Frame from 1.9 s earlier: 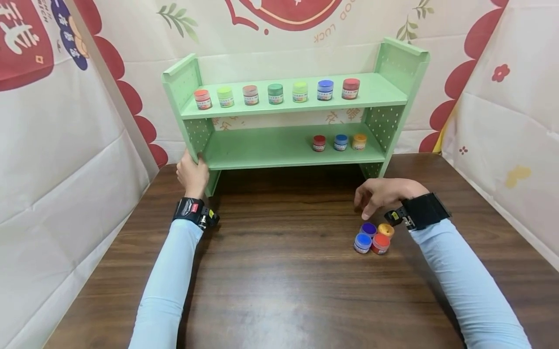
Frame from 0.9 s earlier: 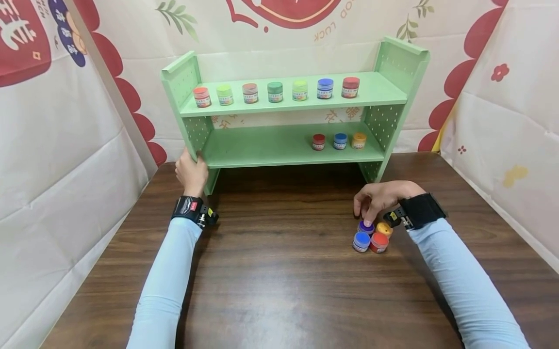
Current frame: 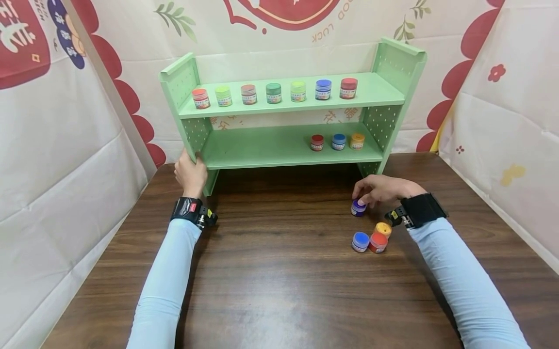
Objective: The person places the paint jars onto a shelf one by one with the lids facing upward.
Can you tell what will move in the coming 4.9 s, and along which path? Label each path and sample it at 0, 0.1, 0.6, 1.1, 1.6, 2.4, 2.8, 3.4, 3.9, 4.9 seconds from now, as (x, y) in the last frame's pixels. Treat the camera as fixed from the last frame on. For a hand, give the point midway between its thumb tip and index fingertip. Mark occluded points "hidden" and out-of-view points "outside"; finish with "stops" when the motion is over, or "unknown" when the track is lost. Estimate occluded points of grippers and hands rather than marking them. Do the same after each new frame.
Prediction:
dark purple paint jar: (358, 207) (357, 207) (358, 209) (356, 203) (355, 204) (356, 203) (357, 200) (353, 191) (340, 177) (299, 149)
right hand: (365, 201) (364, 200) (363, 203) (363, 200) (362, 200) (363, 202) (363, 197) (360, 187) (348, 172) (306, 147)

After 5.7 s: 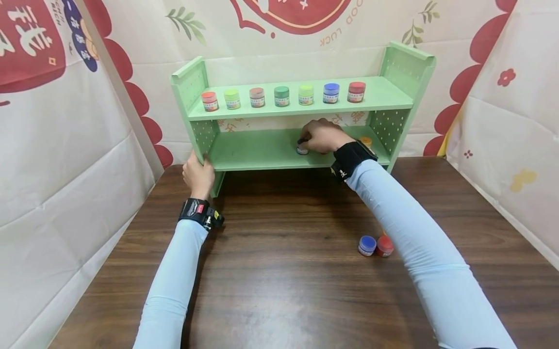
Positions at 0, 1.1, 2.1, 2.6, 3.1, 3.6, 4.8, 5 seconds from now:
yellow-orange paint jar: (390, 233) (390, 233) (390, 233) (390, 233) (390, 233) (389, 234) (367, 208) (364, 206)
right hand: (309, 146) (322, 138) (358, 184) (371, 206) (382, 215) (388, 219) (374, 207) (373, 206)

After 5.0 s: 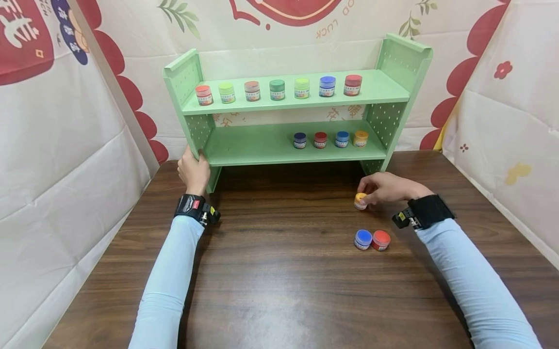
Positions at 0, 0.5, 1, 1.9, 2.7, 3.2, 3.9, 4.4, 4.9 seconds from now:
yellow-orange paint jar: (361, 201) (358, 200) (357, 198) (351, 189) (294, 150) (282, 147) (279, 142) stops
right hand: (369, 200) (367, 199) (367, 194) (360, 185) (301, 147) (289, 145) (286, 138) (284, 139) (305, 145)

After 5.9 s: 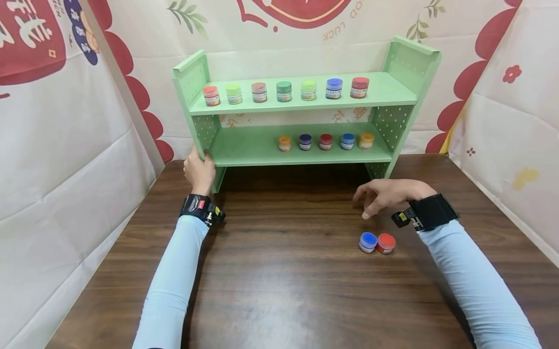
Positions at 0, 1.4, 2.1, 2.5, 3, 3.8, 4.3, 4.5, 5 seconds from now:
red paint jar: (385, 243) (378, 226) (370, 212) (371, 212) (367, 210) (366, 206) (364, 205) stops
right hand: (366, 208) (382, 215) (377, 207) (376, 209) (374, 209) (374, 206) (372, 204) stops

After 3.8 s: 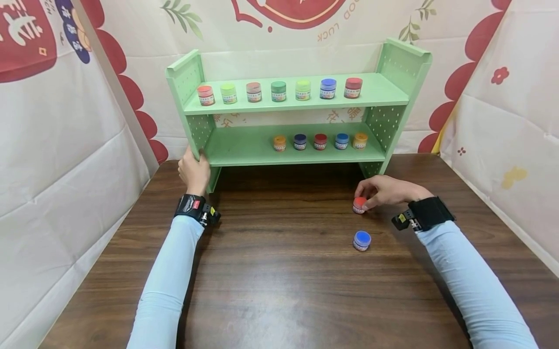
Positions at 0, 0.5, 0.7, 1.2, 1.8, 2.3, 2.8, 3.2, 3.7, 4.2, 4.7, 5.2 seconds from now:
red paint jar: (360, 205) (358, 204) (357, 203) (356, 202) (352, 194) (324, 173) (276, 155) (262, 153) (260, 146) stops
right hand: (368, 205) (366, 203) (365, 202) (365, 199) (362, 191) (332, 170) (284, 153) (268, 149) (267, 145) (266, 144) (269, 142) (280, 144)

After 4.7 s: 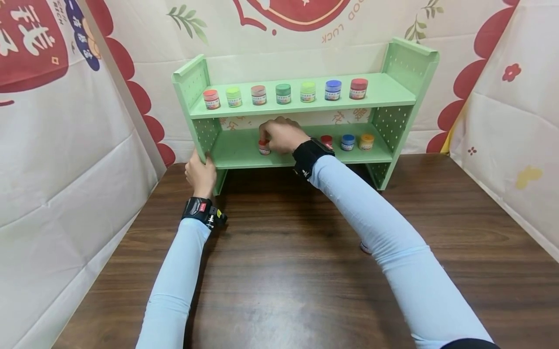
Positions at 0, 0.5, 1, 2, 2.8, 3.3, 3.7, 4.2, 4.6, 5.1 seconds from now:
blue paint jar: (364, 248) (364, 248) (364, 248) (364, 248) (369, 244) (363, 228) (360, 215) (360, 209) stops
right hand: (275, 145) (286, 146) (320, 173) (356, 223) (373, 235) (367, 221) (367, 208) stops

